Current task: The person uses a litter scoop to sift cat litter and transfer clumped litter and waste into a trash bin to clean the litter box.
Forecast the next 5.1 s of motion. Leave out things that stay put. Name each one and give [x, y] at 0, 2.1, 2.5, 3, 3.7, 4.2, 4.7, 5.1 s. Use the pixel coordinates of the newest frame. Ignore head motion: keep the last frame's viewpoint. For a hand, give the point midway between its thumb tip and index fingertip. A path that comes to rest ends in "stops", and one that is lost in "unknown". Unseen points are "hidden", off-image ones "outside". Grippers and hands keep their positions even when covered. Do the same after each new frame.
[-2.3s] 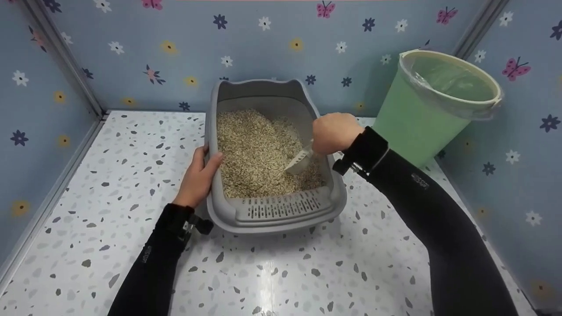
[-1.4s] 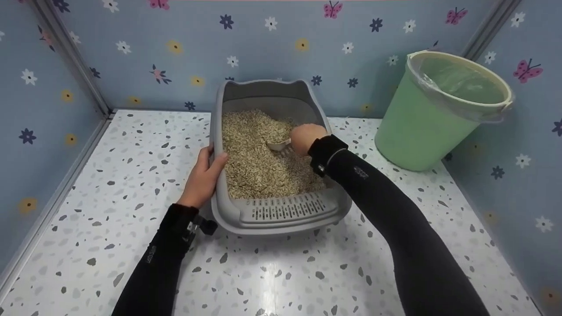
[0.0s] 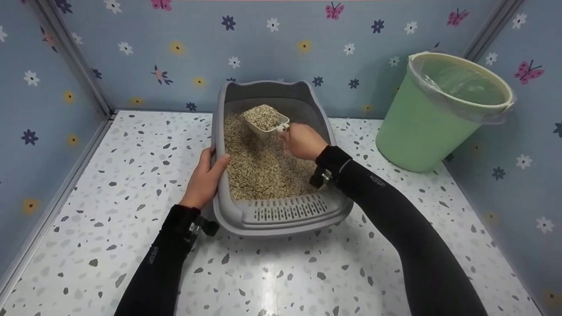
white slotted litter scoop: [268, 120] [296, 143] [296, 144] [292, 133] [302, 140] [301, 136] [332, 112] [386, 81]
small dark litter clump: hidden hidden hidden [300, 138] [303, 140] [301, 138] [331, 113] [384, 85]
right hand: [280, 134] [306, 158] [307, 160] [303, 156] [311, 158] [313, 157] [345, 133] [396, 103]

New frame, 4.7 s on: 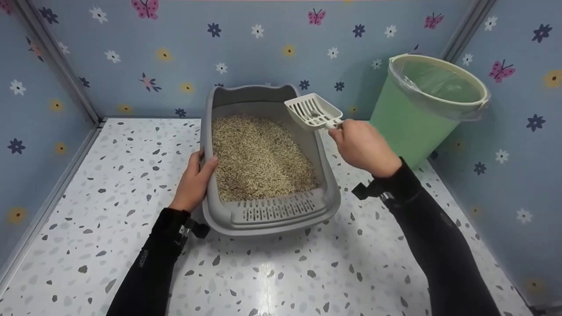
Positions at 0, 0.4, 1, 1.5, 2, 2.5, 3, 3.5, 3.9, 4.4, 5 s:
white slotted litter scoop: [315, 112] [364, 82] [435, 67] [436, 75] [434, 76] [376, 55] [254, 139] [249, 154] [250, 156] [273, 157] [273, 157]
small dark litter clump: [314, 113] [363, 85] hidden hidden hidden hidden hidden hidden hidden hidden hidden
left hand: [203, 147] [204, 147] [204, 147] [204, 148] [204, 148] [205, 148] [204, 148] [204, 148] [204, 148] [203, 147] [210, 160]
right hand: [329, 132] [376, 102] [445, 84] [451, 92] [460, 91] [394, 76] [285, 143] [274, 153] [276, 156] [305, 122] [306, 138]

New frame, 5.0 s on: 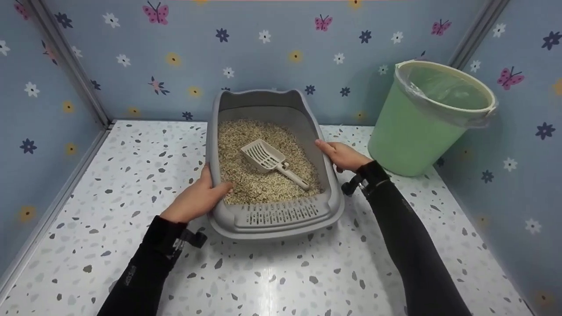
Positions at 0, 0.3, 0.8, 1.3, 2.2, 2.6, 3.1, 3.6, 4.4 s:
left hand: [215, 163] [212, 161] [196, 159] [199, 180] [187, 178] [188, 158] [203, 192] [199, 171] [197, 171]
right hand: [311, 143] [313, 153] [316, 154] [319, 144] [335, 131] [345, 150] [344, 135] [345, 149] [344, 159]

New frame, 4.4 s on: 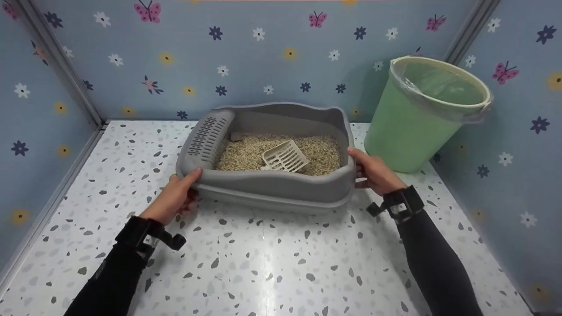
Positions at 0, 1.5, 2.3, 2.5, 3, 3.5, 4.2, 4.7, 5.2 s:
white slotted litter scoop: [284, 158] [284, 158] [284, 158] [284, 158] [284, 158] [284, 158] [251, 182] [240, 166] [232, 137]
gray plastic litter box: [269, 161] [266, 166] [268, 171] [269, 174] stops
left hand: [192, 171] [210, 162] [208, 154] [210, 158] stops
right hand: [340, 156] [328, 144] [328, 166] [327, 169] [317, 122] [248, 156] [250, 162] [262, 145] [268, 134]

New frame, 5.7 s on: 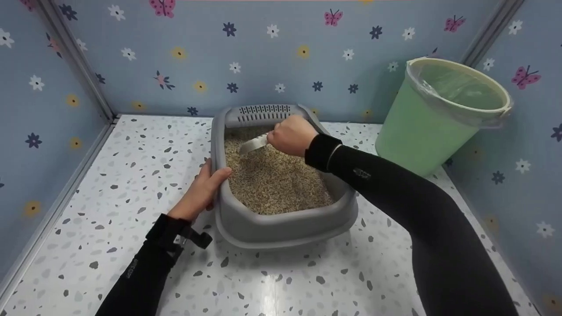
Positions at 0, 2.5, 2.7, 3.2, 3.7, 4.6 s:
white slotted litter scoop: [255, 145] [266, 136] [262, 136] [279, 133] [289, 135] [310, 150]
right hand: [273, 134] [282, 136] [277, 136] [293, 141] [304, 129] [297, 117]

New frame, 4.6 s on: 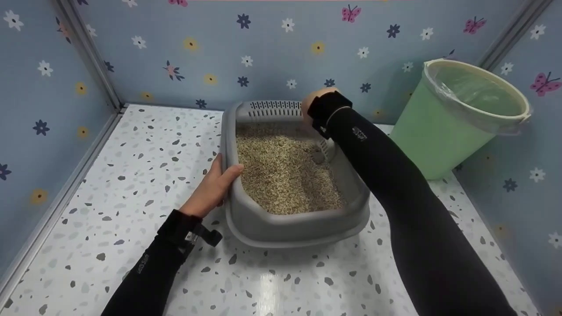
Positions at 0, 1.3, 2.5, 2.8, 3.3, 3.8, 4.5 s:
white slotted litter scoop: [325, 149] [305, 132] [273, 138] [262, 144] [255, 154] [258, 146] [278, 125]
right hand: [311, 115] [311, 108] [278, 130] [272, 141] [275, 149] [282, 143] [305, 131]

